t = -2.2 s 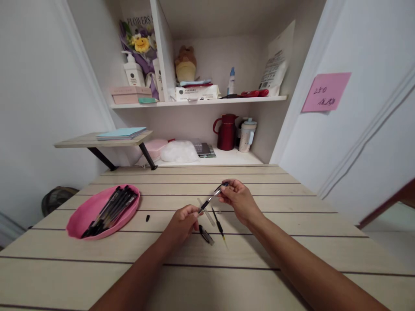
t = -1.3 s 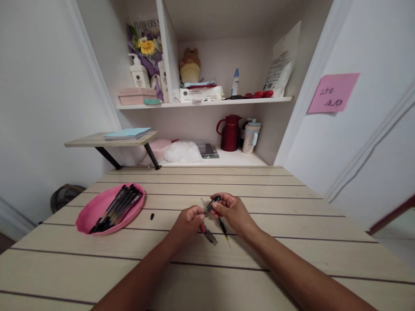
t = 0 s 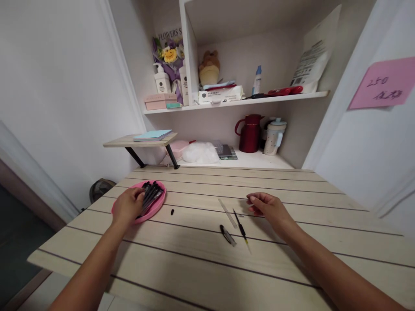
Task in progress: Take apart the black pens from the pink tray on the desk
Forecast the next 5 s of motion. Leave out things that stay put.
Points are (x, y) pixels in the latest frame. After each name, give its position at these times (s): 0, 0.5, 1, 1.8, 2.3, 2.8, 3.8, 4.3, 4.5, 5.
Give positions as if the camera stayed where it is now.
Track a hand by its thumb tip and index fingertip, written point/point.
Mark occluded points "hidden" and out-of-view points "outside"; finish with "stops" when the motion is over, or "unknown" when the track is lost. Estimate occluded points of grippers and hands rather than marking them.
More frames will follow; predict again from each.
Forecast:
clear pen barrel: (226, 212) (226, 212) (226, 212) (226, 212) (226, 212) (232, 216) (224, 197) stops
pen refill with black grip: (241, 229) (241, 229) (241, 229) (241, 229) (241, 229) (241, 224) (247, 205) (244, 205) (243, 205) (251, 194)
left hand: (145, 194)/(146, 193) (177, 213)/(180, 212) (174, 211)/(176, 209) (202, 214)/(206, 215) (222, 211)/(231, 209) (226, 214)/(234, 215) (221, 206)/(225, 200) (223, 205)/(224, 200) (223, 206)/(225, 200) (219, 203)/(220, 198)
right hand: (249, 198)/(248, 198) (248, 203)/(246, 204) (247, 212)/(248, 217) (251, 210)/(249, 213) (245, 218)/(247, 222) (244, 229)/(246, 229) (246, 206)/(248, 210) (244, 208)/(242, 209) (245, 207)/(242, 206) (255, 199)/(248, 195)

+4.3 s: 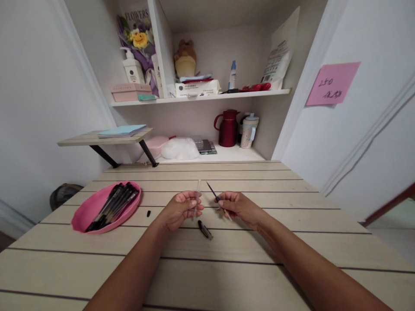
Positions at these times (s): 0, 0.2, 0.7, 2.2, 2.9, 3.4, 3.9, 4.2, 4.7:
clear pen barrel: (197, 197) (198, 196) (198, 194) (209, 200) (210, 201) (209, 206) (207, 205) (209, 206) (211, 210)
pen refill with black grip: (219, 200) (218, 199) (226, 188) (230, 184) (231, 184) (223, 190) (219, 194) (218, 196) (224, 192)
left hand: (198, 202)/(200, 196) (198, 203)/(201, 197) (195, 201)/(197, 195) (207, 205)/(212, 201) (208, 205)/(212, 203) (210, 207)/(212, 210) (211, 206)/(215, 204) (213, 206)/(215, 208) (214, 208)/(216, 208)
right hand: (218, 203)/(217, 204) (219, 202)/(217, 201) (229, 192)/(223, 189) (229, 187)/(228, 185) (229, 187)/(228, 185) (221, 195)/(220, 193) (218, 199)/(218, 201) (217, 200)/(221, 204) (222, 193)/(225, 197)

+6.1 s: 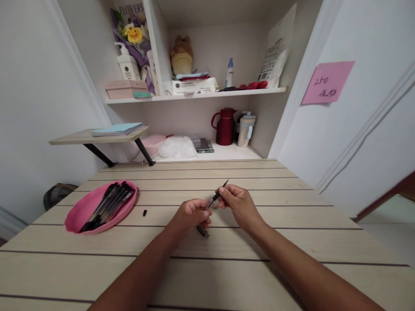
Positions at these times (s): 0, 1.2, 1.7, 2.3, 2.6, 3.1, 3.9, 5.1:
clear pen barrel: (207, 208) (204, 207) (209, 213) (204, 210) (198, 208) (197, 210) (206, 209) (206, 209)
pen refill with black grip: (217, 196) (209, 193) (212, 198) (208, 193) (198, 189) (198, 191) (210, 201) (211, 202)
small silver pen tip cone: (215, 207) (215, 207) (215, 207) (215, 207) (215, 207) (215, 202) (214, 195) (214, 197)
left hand: (212, 213)/(214, 208) (208, 204)/(210, 203) (212, 208)/(214, 213) (206, 203)/(209, 199) (199, 200)/(200, 196) (200, 201)/(198, 198) (210, 211)/(208, 208) (212, 212)/(207, 207)
right hand: (219, 189)/(218, 196) (219, 190)/(215, 191) (214, 195)/(210, 197) (224, 187)/(220, 186) (221, 199)/(216, 197) (219, 205)/(211, 204) (217, 194)/(216, 190) (215, 196)/(213, 195)

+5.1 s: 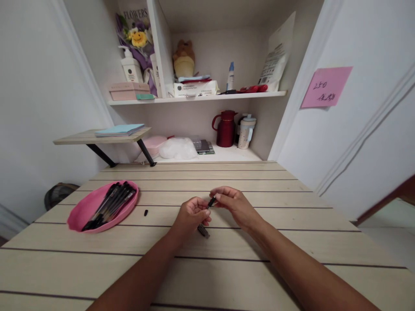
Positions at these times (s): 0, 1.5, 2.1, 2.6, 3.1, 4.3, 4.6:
clear pen barrel: (207, 209) (158, 187) (138, 185) (166, 187) (182, 190) stops
pen refill with black grip: (211, 202) (153, 172) (129, 168) (150, 177) (165, 185) (167, 186) (169, 184)
small black pen end plug: (146, 212) hidden hidden (177, 201) (195, 194) (198, 196) (196, 199)
small silver pen tip cone: (215, 198) (149, 164) (124, 161) (143, 173) (157, 181) (159, 183) (161, 180)
left hand: (212, 212)/(208, 207) (160, 182)/(159, 176) (133, 176)/(135, 168) (160, 182)/(157, 179) (177, 189)/(172, 184) (180, 188)/(175, 187) (181, 190)/(177, 185)
right hand: (216, 196)/(214, 195) (196, 206)/(197, 209) (150, 218)/(146, 219) (183, 202)/(183, 199) (198, 197)/(199, 194) (201, 200)/(196, 201) (198, 197)/(198, 209)

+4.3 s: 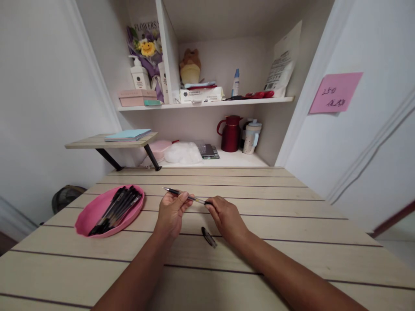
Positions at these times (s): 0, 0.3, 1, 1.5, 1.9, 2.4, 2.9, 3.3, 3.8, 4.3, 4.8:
clear pen barrel: (191, 198) (191, 198) (192, 197) (191, 198) (191, 198) (186, 204) (197, 214) (201, 208) stops
pen refill with black grip: (174, 192) (176, 189) (176, 188) (176, 188) (177, 188) (180, 186) (205, 201) (206, 202) stops
pen cap with black clip: (209, 237) (209, 237) (209, 237) (209, 237) (209, 237) (205, 232) (225, 185) (220, 189) (215, 195) stops
small black pen end plug: (207, 203) (205, 207) (204, 207) (204, 207) (205, 208) (192, 219) (186, 232) hidden hidden hidden hidden
small silver pen tip cone: (167, 188) (169, 185) (169, 183) (170, 184) (170, 183) (177, 179) (209, 194) (212, 196) hidden hidden hidden
left hand: (188, 194)/(182, 193) (189, 196)/(184, 191) (188, 195)/(183, 188) (187, 195)/(184, 187) (187, 195)/(184, 187) (187, 195)/(186, 185) (204, 211)/(203, 206) (205, 210)/(206, 206) (207, 214)/(207, 210) stops
right hand: (208, 207)/(204, 208) (206, 204)/(205, 216) (205, 206)/(203, 216) (205, 207)/(203, 216) (203, 211)/(205, 213) (207, 237)/(205, 230) (229, 183)/(228, 180) (224, 186)/(222, 183) (218, 192)/(217, 188) (215, 195)/(215, 192) (213, 196)/(213, 194)

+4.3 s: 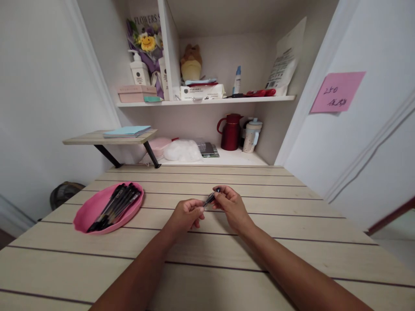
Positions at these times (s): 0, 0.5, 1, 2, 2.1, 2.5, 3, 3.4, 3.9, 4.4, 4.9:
clear pen barrel: (204, 205) (203, 205) (197, 200) (178, 196) (174, 195) (125, 197) hidden hidden hidden hidden hidden
pen refill with black grip: (209, 200) (208, 200) (202, 195) (183, 190) (179, 188) (130, 190) hidden hidden hidden hidden hidden
pen cap with black clip: (213, 196) (212, 195) (205, 190) (187, 183) (182, 181) (132, 185) hidden hidden hidden hidden hidden
left hand: (205, 209)/(207, 206) (206, 210)/(207, 207) (203, 206)/(197, 202) (181, 200)/(182, 194) (177, 199)/(180, 193) (124, 203)/(131, 198) (126, 209)/(109, 194) (125, 208)/(112, 194) (181, 219)/(181, 219) (172, 167)/(170, 174) (174, 163)/(173, 150)
right hand: (215, 192)/(215, 190) (213, 194)/(213, 192) (205, 195)/(205, 192) (194, 204)/(192, 208) (192, 206)/(191, 211) (192, 211)/(190, 218) (192, 213)/(189, 218) (194, 212)/(189, 217) (198, 218)/(194, 221) (222, 167)/(229, 175) (231, 163)/(241, 143)

